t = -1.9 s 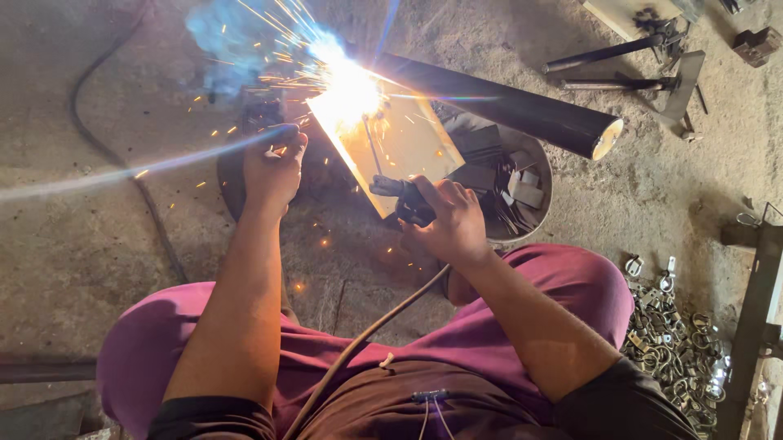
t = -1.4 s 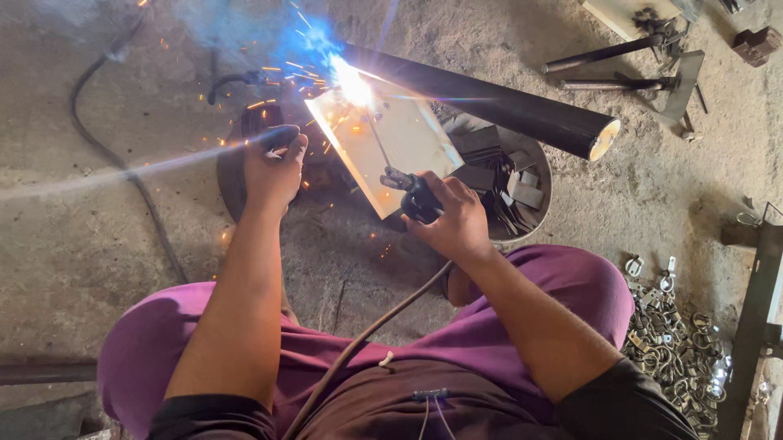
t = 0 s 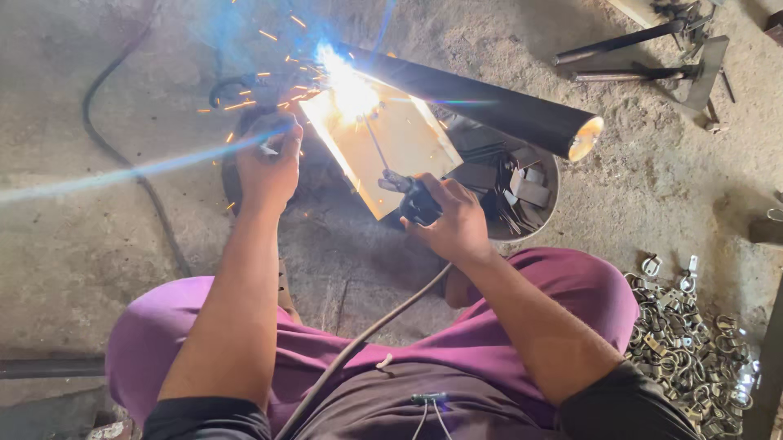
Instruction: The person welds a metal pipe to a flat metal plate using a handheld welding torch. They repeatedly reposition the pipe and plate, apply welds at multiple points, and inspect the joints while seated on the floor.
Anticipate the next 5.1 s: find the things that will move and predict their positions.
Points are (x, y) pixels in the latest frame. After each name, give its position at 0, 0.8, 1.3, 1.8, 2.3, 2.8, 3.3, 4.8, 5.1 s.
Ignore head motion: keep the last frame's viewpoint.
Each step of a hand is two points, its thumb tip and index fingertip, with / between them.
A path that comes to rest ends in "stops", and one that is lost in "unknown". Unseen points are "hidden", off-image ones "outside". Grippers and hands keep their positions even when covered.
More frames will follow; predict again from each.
dark metal pipe joined to a pale flat plate: (455, 94) (476, 112) (429, 138) (433, 132) (437, 128) (407, 123) (381, 119) (339, 105) (334, 106)
black welding electrode holder with cable: (415, 198) (534, 164) (493, 161) (490, 172) (461, 177) (454, 180) (450, 182) (440, 187) (437, 184)
left hand: (298, 133)/(293, 123) (480, 138)/(495, 107) (406, 157)/(422, 130) (402, 158)/(414, 133) (406, 149)/(418, 125) (384, 150)/(390, 99) (373, 150)/(359, 104) (350, 179)/(339, 145) (347, 180)/(335, 147)
right hand: (405, 221)/(418, 177) (507, 169)/(519, 163) (470, 166)/(488, 155) (467, 176)/(485, 167) (437, 182)/(454, 176) (430, 196)/(448, 185) (426, 193)/(444, 185) (418, 198)/(442, 184) (416, 199)/(438, 186)

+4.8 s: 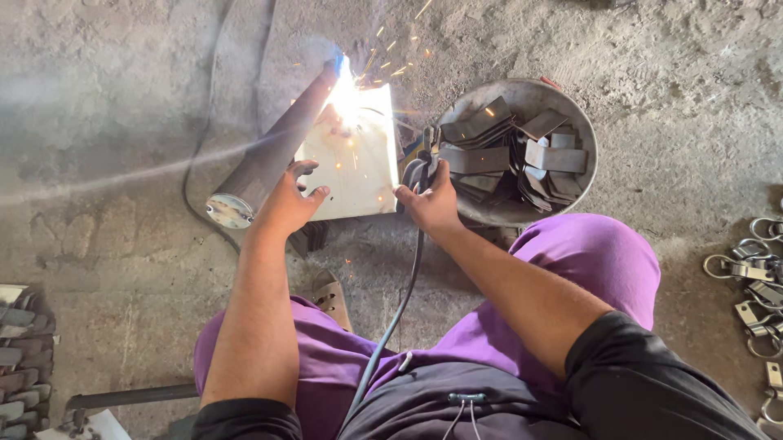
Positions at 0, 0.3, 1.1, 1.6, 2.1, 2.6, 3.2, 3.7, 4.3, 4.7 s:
dark metal pipe joined to a pale flat plate: (285, 138) (286, 139) (287, 138) (288, 138) (295, 137) (303, 67) (221, 169) (197, 164) (218, 170) (175, 163)
black welding electrode holder with cable: (422, 169) (421, 167) (420, 167) (416, 167) (434, 153) (546, 105) (514, 145) (482, 148) (462, 155) (415, 176)
left hand: (327, 190)/(315, 166) (328, 191)/(315, 168) (325, 192)/(312, 168) (321, 182)/(307, 165) (309, 167)/(300, 120) outside (148, 168)/(137, 173) (118, 176)/(102, 185) (143, 194)/(138, 199) (122, 181)/(112, 187)
right hand: (397, 187)/(428, 165) (398, 188)/(427, 167) (395, 190)/(429, 165) (396, 198)/(422, 174) (410, 172)/(444, 147) (512, 110)/(545, 100) (473, 178)/(512, 124) (450, 181)/(484, 121) (432, 198)/(468, 126) (394, 217)/(415, 149)

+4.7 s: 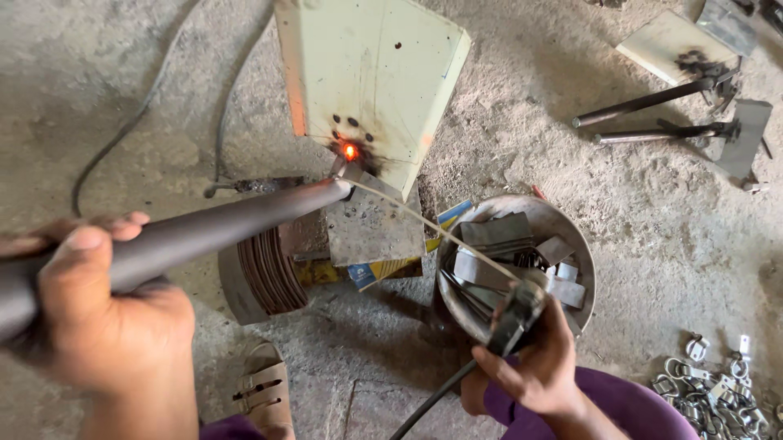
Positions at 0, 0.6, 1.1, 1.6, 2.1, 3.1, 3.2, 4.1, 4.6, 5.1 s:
dark metal pipe joined to a pale flat plate: (208, 230) (236, 244) (265, 259) (267, 260) (272, 261) (277, 247) stops
black welding electrode holder with cable: (517, 318) (519, 304) (497, 303) (498, 301) (496, 304) (493, 301) (493, 300) (476, 313) (462, 318) (450, 330)
left hand: (97, 247)/(66, 251) (181, 247)/(151, 232) (190, 275)/(162, 250) (209, 271)/(186, 250) (206, 271)/(184, 249) (214, 252)/(195, 239) (213, 250)/(196, 239) (222, 235)/(204, 240) (239, 227)/(217, 226) (239, 222)/(217, 224)
right hand: (484, 356)/(517, 286) (486, 340)/(539, 275) (472, 334)/(514, 265) (472, 332)/(518, 268) (473, 331)/(518, 267) (471, 327)/(511, 267) (471, 328)/(508, 268) (458, 338)/(488, 283) (444, 339)/(474, 288) (436, 351)/(456, 304)

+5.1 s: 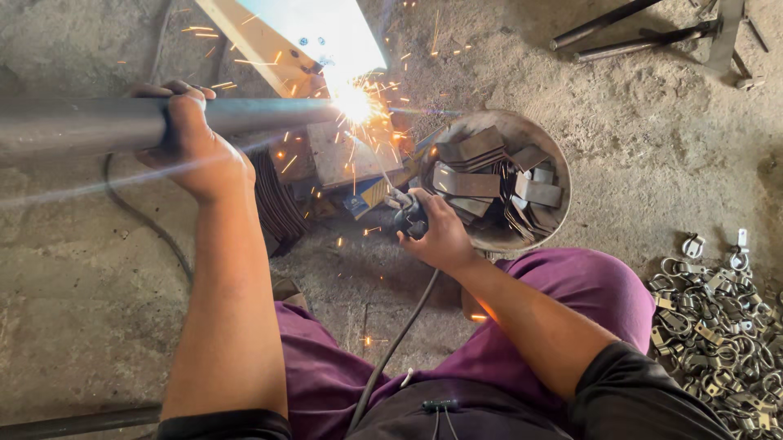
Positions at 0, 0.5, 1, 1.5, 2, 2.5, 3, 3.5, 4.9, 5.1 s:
black welding electrode holder with cable: (410, 214) (412, 214) (410, 215) (408, 215) (406, 215) (408, 214) (409, 218) (422, 192) (408, 207) (408, 206)
left hand: (186, 95)/(168, 98) (179, 92)/(163, 94) (170, 93)/(158, 96) (160, 96)/(157, 101) (150, 101)/(151, 105) (149, 102)/(150, 107) (150, 101)/(160, 113) (142, 108)/(143, 114) stops
right hand: (400, 235)/(412, 190) (399, 234)/(415, 191) (399, 235)/(413, 192) (398, 234)/(411, 192) (397, 235)/(410, 193) (396, 235)/(410, 193) (397, 228)/(413, 194) (402, 211)/(426, 169) (393, 224)/(411, 186) (393, 223)/(412, 184)

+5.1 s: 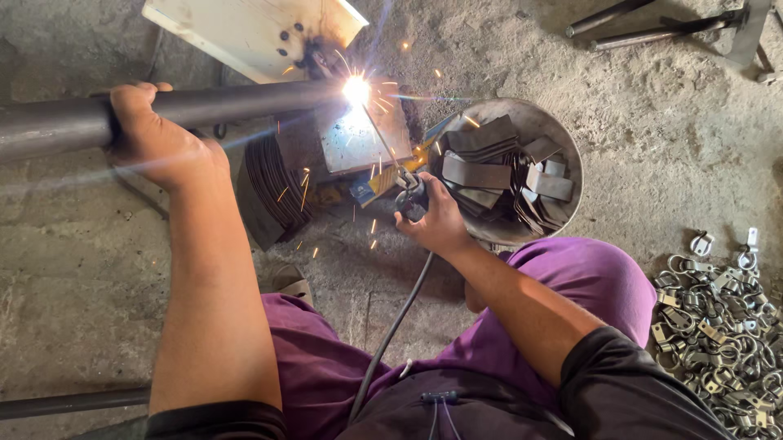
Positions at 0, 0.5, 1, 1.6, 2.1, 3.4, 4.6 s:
dark metal pipe joined to a pale flat plate: (226, 104) (227, 103) (225, 119) (241, 127) stops
black welding electrode holder with cable: (412, 197) (416, 191) (449, 154) (440, 147) (440, 147) (431, 143) (431, 144)
left hand: (136, 92)/(140, 97) (133, 91)/(133, 98) (182, 119)/(140, 103) (177, 152)/(146, 129) (175, 154)/(149, 136) (165, 158)/(135, 132) (168, 158)/(137, 133)
right hand: (396, 214)/(417, 174) (397, 207)/(421, 166) (422, 181)/(470, 121) (414, 177)/(458, 122) (412, 174)/(460, 121) (405, 175)/(427, 134) (406, 171)/(451, 118)

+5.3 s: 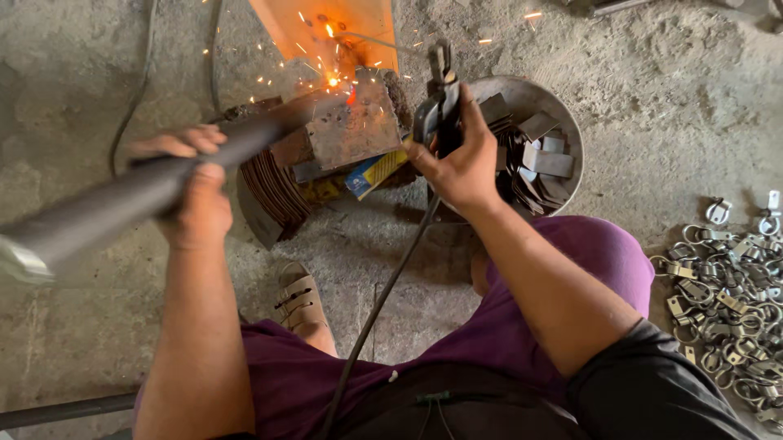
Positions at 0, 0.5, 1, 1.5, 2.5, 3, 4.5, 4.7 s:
dark metal pipe joined to a pale flat plate: (226, 149) (394, 170) (381, 167) (368, 157) (377, 159) (377, 162) (369, 159) (371, 158)
black welding electrode holder with cable: (439, 112) (465, 119) (464, 105) (436, 83) (442, 94) (441, 93) (452, 96) (453, 97)
left hand: (217, 168)/(181, 150) (455, 246)/(457, 237) (416, 246)/(438, 233) (422, 261)/(417, 225) (417, 273)/(422, 244) (416, 273)/(422, 241) (416, 255)/(409, 236) (419, 254)/(410, 234)
right hand: (406, 141)/(460, 77) (443, 160)/(473, 85) (446, 150)/(470, 71) (420, 125)/(444, 50) (428, 133)/(450, 68) (427, 135)/(447, 68) (431, 131)/(461, 72) (432, 134)/(463, 76)

